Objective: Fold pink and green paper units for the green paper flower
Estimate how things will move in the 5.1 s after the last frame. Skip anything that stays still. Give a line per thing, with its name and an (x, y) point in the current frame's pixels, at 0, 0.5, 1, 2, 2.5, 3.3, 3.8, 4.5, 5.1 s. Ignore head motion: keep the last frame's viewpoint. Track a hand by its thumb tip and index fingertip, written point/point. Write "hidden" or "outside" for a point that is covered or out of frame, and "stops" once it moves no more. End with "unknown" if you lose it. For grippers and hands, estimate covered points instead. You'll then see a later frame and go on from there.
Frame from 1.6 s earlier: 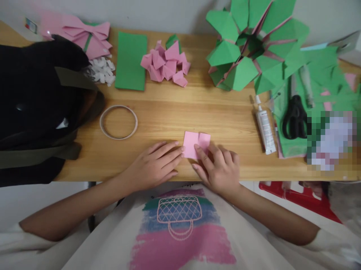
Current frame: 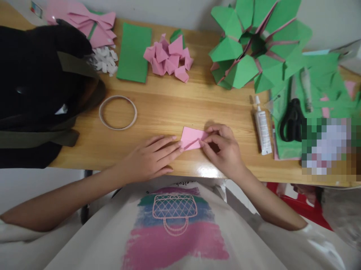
left hand: (175, 170)/(182, 150) (182, 178)/(186, 150) (182, 177)/(185, 151) (179, 178)/(184, 152) (174, 176)/(181, 151) (174, 173)/(182, 152) stops
right hand: (202, 141)/(202, 146) (202, 142)/(204, 147) (201, 140)/(205, 146) (186, 171)/(188, 150) (184, 171)/(186, 150) (184, 171)/(186, 151) (180, 173)/(184, 150) (184, 172)/(185, 151) (197, 163)/(193, 148)

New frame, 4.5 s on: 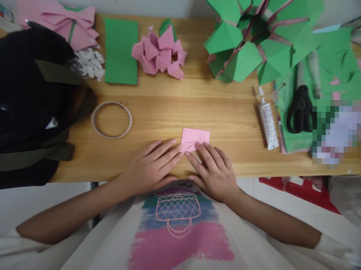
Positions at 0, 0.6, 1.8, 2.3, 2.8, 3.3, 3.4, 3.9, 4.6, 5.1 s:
pink paper sheet: (195, 140) (194, 140) (195, 153) (191, 147) (196, 151) (194, 148) (194, 148) (194, 145) stops
left hand: (179, 176)/(182, 154) (179, 176)/(182, 154) (189, 156)/(189, 142) (192, 153)/(192, 140) (186, 175)/(194, 146) (179, 177)/(191, 151) (177, 179)/(190, 152) (170, 183)/(188, 158) (181, 183)/(192, 155) (182, 181)/(191, 153)
right hand: (187, 175)/(186, 153) (201, 164)/(195, 149) (199, 152)/(194, 146) (208, 160)/(201, 153) (207, 152)/(196, 148) (207, 160)/(196, 153) (207, 159)/(196, 154) (201, 147)/(202, 147) (200, 146)/(202, 144) (205, 147)/(203, 146)

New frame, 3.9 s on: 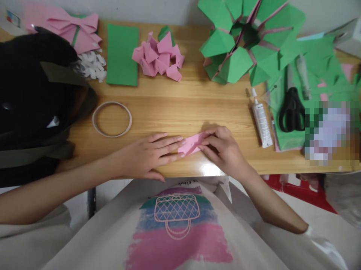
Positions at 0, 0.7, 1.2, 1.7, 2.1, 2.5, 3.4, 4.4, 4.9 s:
left hand: (168, 181)/(186, 157) (179, 181)/(190, 153) (181, 178)/(189, 151) (181, 178)/(187, 150) (181, 178)/(187, 150) (183, 178)/(189, 150) (167, 174)/(182, 157) (167, 178)/(182, 156) (167, 179)/(182, 153)
right hand: (199, 146)/(199, 146) (197, 144)/(199, 143) (202, 146)/(200, 145) (201, 141)/(201, 143) (200, 140)/(203, 144) (189, 169)/(190, 145) (184, 172)/(187, 146) stops

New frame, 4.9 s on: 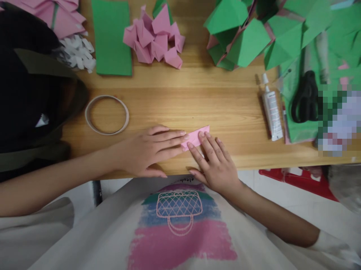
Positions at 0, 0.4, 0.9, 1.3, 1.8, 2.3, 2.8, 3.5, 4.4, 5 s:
left hand: (170, 177)/(185, 149) (170, 177)/(184, 151) (172, 177)/(180, 154) (171, 178)/(180, 153) (173, 178)/(180, 153) (177, 177)/(182, 155) (178, 176)/(183, 155) (171, 172)/(181, 155) (170, 174)/(180, 152) (171, 174)/(180, 152)
right hand: (186, 170)/(188, 142) (184, 175)/(185, 145) (198, 166)/(198, 140) (199, 163)/(200, 140) (202, 165)/(203, 141) (203, 162)/(207, 137) (194, 175)/(193, 147) (206, 159)/(208, 140) (188, 168)/(193, 135) (192, 159)/(200, 124)

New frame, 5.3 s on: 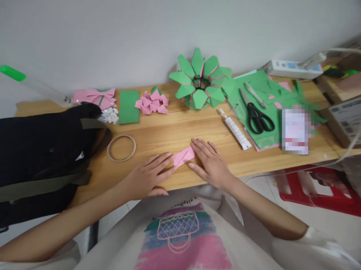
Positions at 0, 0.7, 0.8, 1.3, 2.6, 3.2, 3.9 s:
pink paper sheet: (184, 156) (185, 158) (187, 158) (183, 140) (181, 129) (186, 123) (190, 126)
left hand: (169, 196)/(176, 169) (179, 165)/(186, 156) (182, 164)/(187, 156) (171, 130)/(177, 133) (177, 105)/(175, 106) (178, 107)/(174, 94) (174, 122)/(175, 120)
right hand: (188, 166)/(189, 145) (192, 160)/(192, 161) (194, 161)/(192, 161) (201, 144)/(196, 148) (186, 137)/(185, 131) (195, 130)/(196, 123) (202, 124)/(204, 122)

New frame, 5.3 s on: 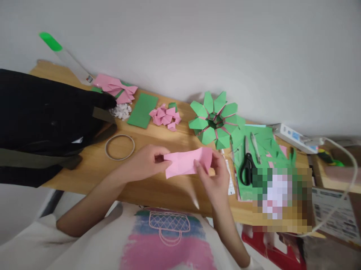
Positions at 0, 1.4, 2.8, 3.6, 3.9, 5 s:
pink paper sheet: (187, 162) (180, 165) (182, 167) (185, 170) stops
left hand: (170, 162)/(169, 168) (165, 166)/(168, 166) (167, 172)/(177, 170) (171, 172)/(177, 171) (170, 172)/(175, 171) (173, 168)/(172, 168)
right hand: (196, 161)/(202, 151) (173, 168)/(172, 168) (180, 177)/(173, 172) (175, 178)/(172, 172) (176, 176)/(170, 171) (179, 175)/(172, 171)

